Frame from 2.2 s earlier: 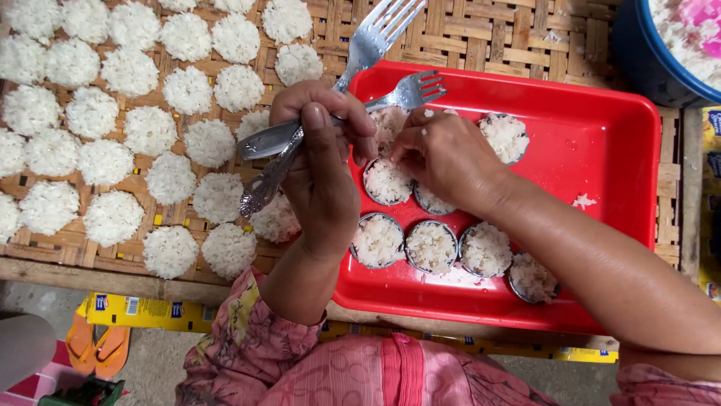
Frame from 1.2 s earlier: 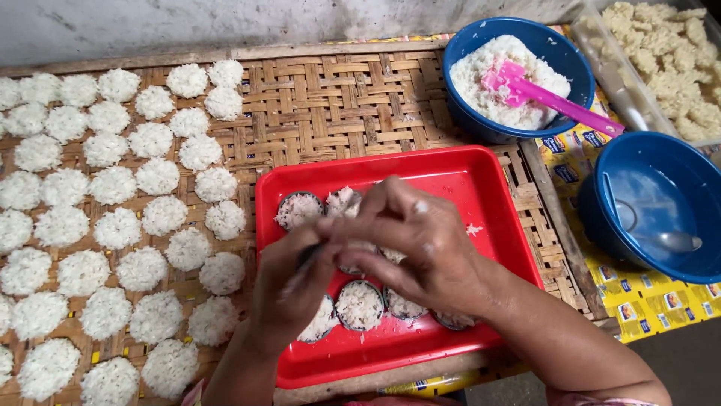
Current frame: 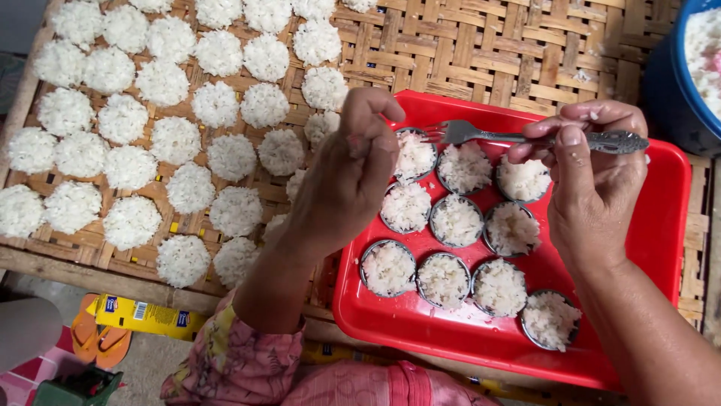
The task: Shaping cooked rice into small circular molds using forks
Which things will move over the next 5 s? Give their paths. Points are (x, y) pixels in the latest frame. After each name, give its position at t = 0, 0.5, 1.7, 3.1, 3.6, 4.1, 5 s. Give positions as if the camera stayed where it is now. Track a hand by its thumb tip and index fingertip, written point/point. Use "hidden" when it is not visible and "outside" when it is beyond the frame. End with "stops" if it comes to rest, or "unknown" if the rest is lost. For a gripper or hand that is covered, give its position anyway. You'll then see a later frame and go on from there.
metal fork with ornate handle: (532, 138) (507, 140) (532, 142) (540, 148) (531, 157) (521, 153) (502, 160)
metal fork with smooth handle: (377, 141) (382, 152) (390, 151) (385, 157) (385, 162) (372, 157) (355, 157)
left hand: (385, 143)/(392, 115) (393, 153)/(402, 134) (399, 154)/(409, 138) (395, 157)/(403, 148) (397, 164)/(406, 155) (380, 155)/(387, 144) (363, 159)/(376, 142)
right hand: (569, 129)/(580, 114) (525, 138)/(543, 127) (570, 139)/(588, 126) (570, 135)/(589, 128) (568, 141)/(588, 134) (553, 140)/(571, 129) (521, 150)/(535, 143)

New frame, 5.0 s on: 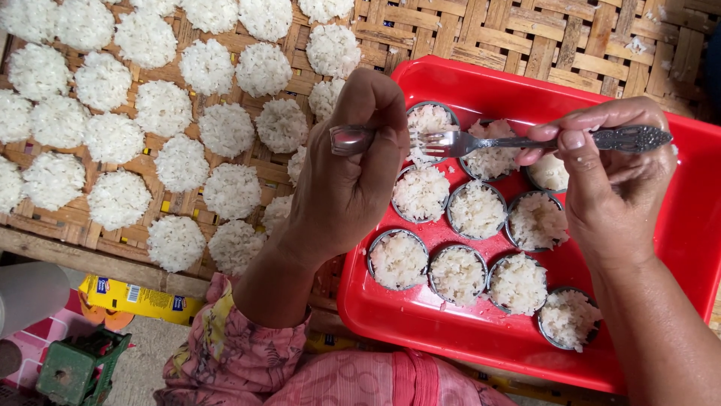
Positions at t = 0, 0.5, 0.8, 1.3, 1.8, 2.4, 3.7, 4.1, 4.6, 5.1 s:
metal fork with ornate handle: (541, 142) (543, 136) (525, 138) (539, 146) (530, 141) (616, 148) (625, 166) (648, 166) (631, 183) (624, 189)
metal fork with smooth handle: (377, 139) (351, 133) (344, 135) (370, 132) (366, 137) (427, 142) (462, 153) (466, 156) (468, 166) (462, 167)
left hand: (386, 141)/(403, 122) (369, 132)/(378, 111) (362, 137)/(369, 116) (385, 127)/(393, 121) (383, 138)/(396, 124) (444, 148)/(455, 140) (471, 164)/(484, 154) (474, 169)/(490, 157) (472, 180)/(492, 166) (468, 176)/(485, 161)
right hand: (565, 132)/(582, 124) (580, 132)/(606, 118) (549, 134)/(564, 126) (562, 137)/(580, 130) (560, 130)/(578, 123) (656, 145)/(677, 129) (653, 156)/(676, 155) (716, 162)/outside (673, 175)/(689, 168) (657, 183)/(677, 178)

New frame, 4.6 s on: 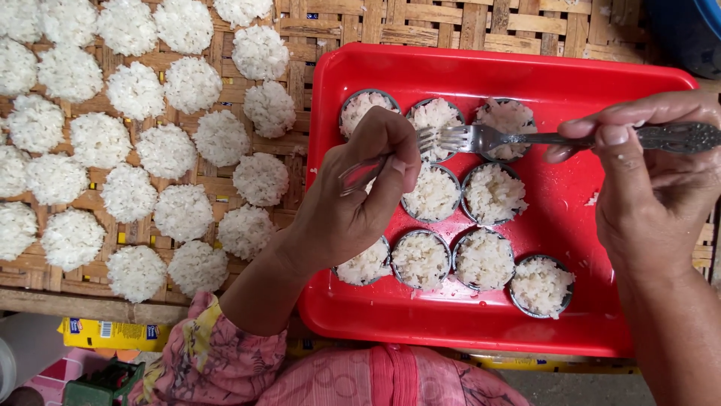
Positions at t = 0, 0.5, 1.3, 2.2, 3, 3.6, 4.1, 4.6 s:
metal fork with ornate handle: (575, 139) (568, 146) (580, 148) (582, 147) (569, 154) (560, 137) (524, 148) (553, 138)
metal fork with smooth handle: (389, 158) (383, 160) (396, 161) (399, 164) (379, 163) (348, 161) (353, 158) (355, 158)
left hand: (398, 170)/(410, 155) (393, 167)/(404, 150) (406, 173)/(420, 159) (413, 173)/(425, 165) (384, 172)/(398, 148) (364, 170)/(366, 152) (366, 164)/(373, 150) (371, 165)/(377, 148)
right hand: (613, 124)/(628, 114) (599, 134)/(618, 126) (637, 138)/(647, 125) (619, 137)/(635, 130) (619, 146)/(631, 135) (602, 134)/(608, 123) (539, 139)/(555, 137) (593, 129)/(606, 119)

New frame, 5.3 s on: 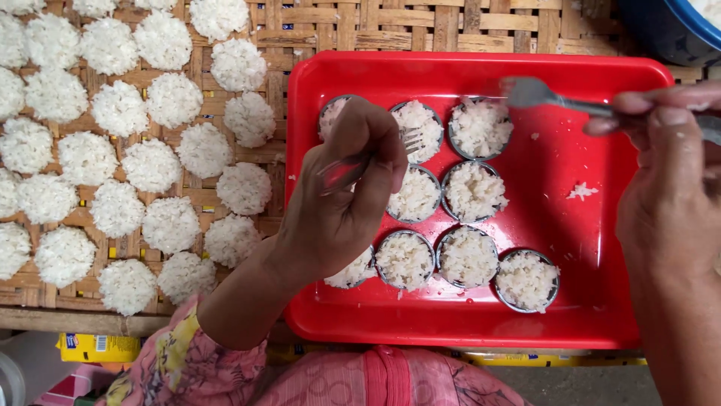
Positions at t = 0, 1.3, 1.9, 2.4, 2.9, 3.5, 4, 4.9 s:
metal fork with ornate handle: (614, 111) (594, 129) (592, 128) (635, 123) (645, 124) (635, 138) (631, 145) (622, 178)
metal fork with smooth handle: (370, 160) (425, 126) (435, 124) (446, 123) (457, 123) (463, 124) (472, 128) (441, 144)
left hand: (383, 167)/(397, 145) (440, 135)/(448, 124) (445, 135)/(459, 124) (460, 133)/(468, 122) (460, 132)/(478, 125) (470, 137)/(487, 128) (481, 144)/(494, 137) (457, 156)/(467, 143)
right hand: (671, 106)/(671, 94) (625, 112)/(647, 114) (632, 116)/(650, 111) (688, 110)/(697, 102) (699, 109)/(701, 103) (702, 123)/(711, 112) (673, 129)/(687, 123) (709, 167)/(712, 157)

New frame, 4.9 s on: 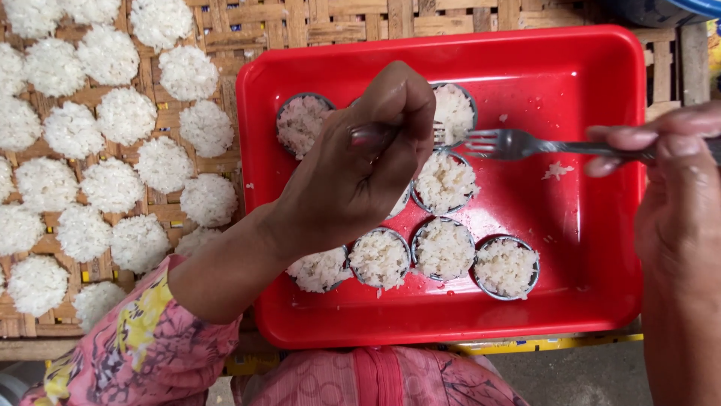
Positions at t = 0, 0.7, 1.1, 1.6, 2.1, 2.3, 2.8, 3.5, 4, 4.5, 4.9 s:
metal fork with ornate handle: (595, 148) (576, 193) (573, 180) (569, 167) (576, 176) (575, 179) (589, 188) (582, 190) (576, 191) (570, 194) (561, 206)
metal fork with smooth handle: (394, 136) (400, 189) (398, 190) (392, 193) (401, 186) (400, 188) (416, 176) (421, 192) (405, 195) (391, 193) (386, 194)
left hand: (414, 147)/(419, 134) (414, 197)/(427, 187) (414, 197)/(424, 187) (400, 203)/(413, 190) (418, 195)/(426, 189) (415, 199)/(430, 182) (435, 186)/(444, 175) (442, 204)/(444, 194) (418, 206)/(428, 194) (401, 204)/(414, 189) (400, 202)/(409, 187)
right hand: (680, 130)/(682, 119) (610, 184)/(604, 174) (624, 171)/(630, 161) (603, 156)/(611, 147) (643, 177)/(647, 164) (622, 169)/(630, 159) (635, 173)/(641, 168) (647, 187)/(648, 171) (624, 182)/(630, 170) (611, 184)/(622, 174) (594, 200)/(606, 190)

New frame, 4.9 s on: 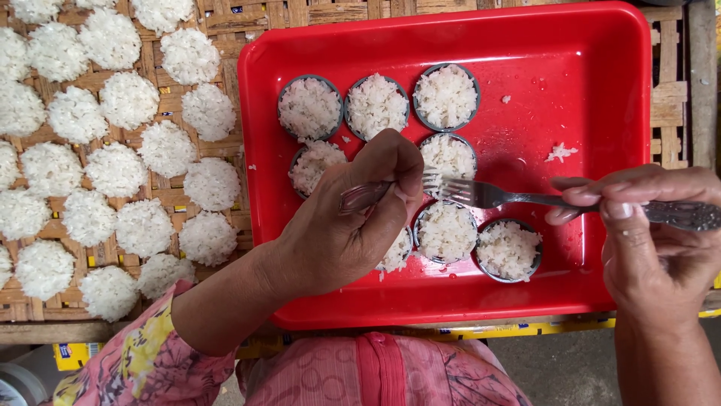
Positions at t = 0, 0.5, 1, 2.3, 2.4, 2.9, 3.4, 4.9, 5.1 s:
metal fork with ornate handle: (577, 203) (591, 182) (577, 194) (530, 183) (528, 184) (517, 176) (500, 154) (489, 152) (502, 154)
metal fork with smooth handle: (390, 189) (382, 186) (380, 179) (305, 201) (307, 200) (291, 196) (286, 198) (280, 209) (281, 199)
left hand: (404, 198)/(414, 183) (397, 196)/(408, 181) (396, 186)/(406, 173) (327, 205)/(329, 194) (325, 207)/(328, 190) (310, 201)/(312, 187) (309, 200)/(309, 192) (300, 206)/(300, 202) (309, 195)/(307, 189)
right hand: (614, 198)/(628, 188) (667, 180)/(672, 168) (626, 195)/(638, 177) (563, 177)/(581, 162) (560, 178)/(581, 163) (533, 167)/(552, 160) (521, 145)/(537, 137) (511, 143)/(526, 137) (539, 138)/(559, 129)

